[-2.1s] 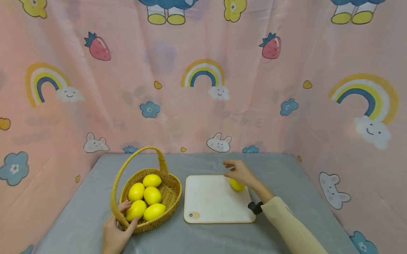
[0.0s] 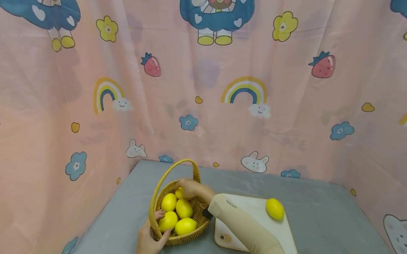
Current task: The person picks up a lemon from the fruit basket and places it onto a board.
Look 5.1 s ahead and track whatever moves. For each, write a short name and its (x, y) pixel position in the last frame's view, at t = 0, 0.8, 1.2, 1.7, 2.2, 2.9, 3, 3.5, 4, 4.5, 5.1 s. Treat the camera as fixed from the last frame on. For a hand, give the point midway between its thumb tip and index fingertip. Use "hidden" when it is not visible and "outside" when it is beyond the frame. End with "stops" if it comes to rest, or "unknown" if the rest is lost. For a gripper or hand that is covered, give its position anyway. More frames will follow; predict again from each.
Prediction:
yellow lemon: (181, 193) (186, 197) (187, 198) (188, 195) (222, 189) (260, 206) stops
right hand: (185, 191) (190, 198) (189, 199) (192, 195) (223, 189) (261, 205) (261, 205) (258, 205) (258, 204) (257, 199) (229, 190)

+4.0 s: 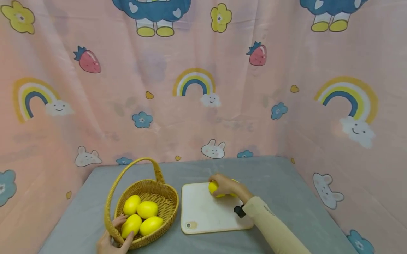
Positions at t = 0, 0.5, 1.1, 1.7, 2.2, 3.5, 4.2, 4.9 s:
yellow lemon: (151, 226) (151, 226) (151, 226) (151, 226) (151, 226) (151, 223) (166, 197) (199, 184)
right hand: (216, 188) (215, 184) (187, 180) (153, 191) (146, 215) (152, 224) (167, 196) (200, 182)

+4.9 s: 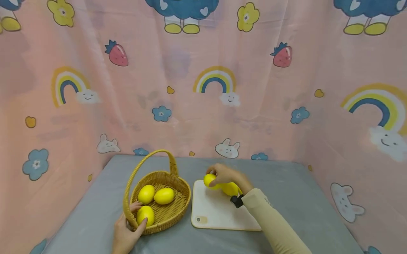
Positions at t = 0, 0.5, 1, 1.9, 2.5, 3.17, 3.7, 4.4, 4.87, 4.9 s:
right hand: (213, 179) (214, 185) (212, 187) (213, 181) (196, 177) (172, 188) (164, 191) (167, 197) stops

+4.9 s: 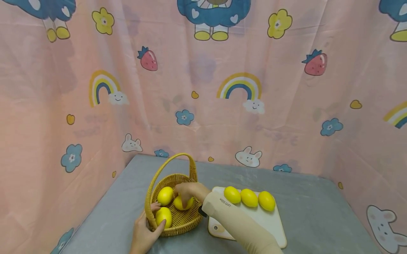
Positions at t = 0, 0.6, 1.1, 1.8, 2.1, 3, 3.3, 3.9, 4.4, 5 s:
yellow lemon: (183, 202) (182, 200) (214, 191) (272, 224) (273, 226) stops
right hand: (185, 202) (184, 199) (217, 191) (274, 222) (275, 225) (277, 218) (250, 204) (181, 200) (169, 208) (170, 214)

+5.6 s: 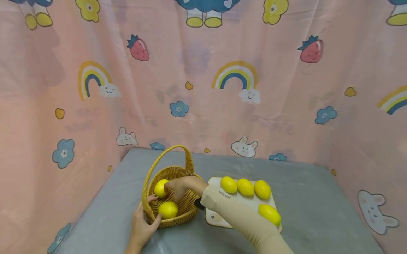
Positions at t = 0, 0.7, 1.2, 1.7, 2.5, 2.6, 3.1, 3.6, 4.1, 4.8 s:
yellow lemon: (168, 210) (179, 200) (177, 201) (196, 186) (249, 212) (249, 214) (251, 215) (252, 216) (251, 214) hidden
right hand: (176, 199) (178, 199) (177, 201) (195, 186) (247, 211) (247, 213) (247, 213) (246, 209) (234, 191) (172, 182)

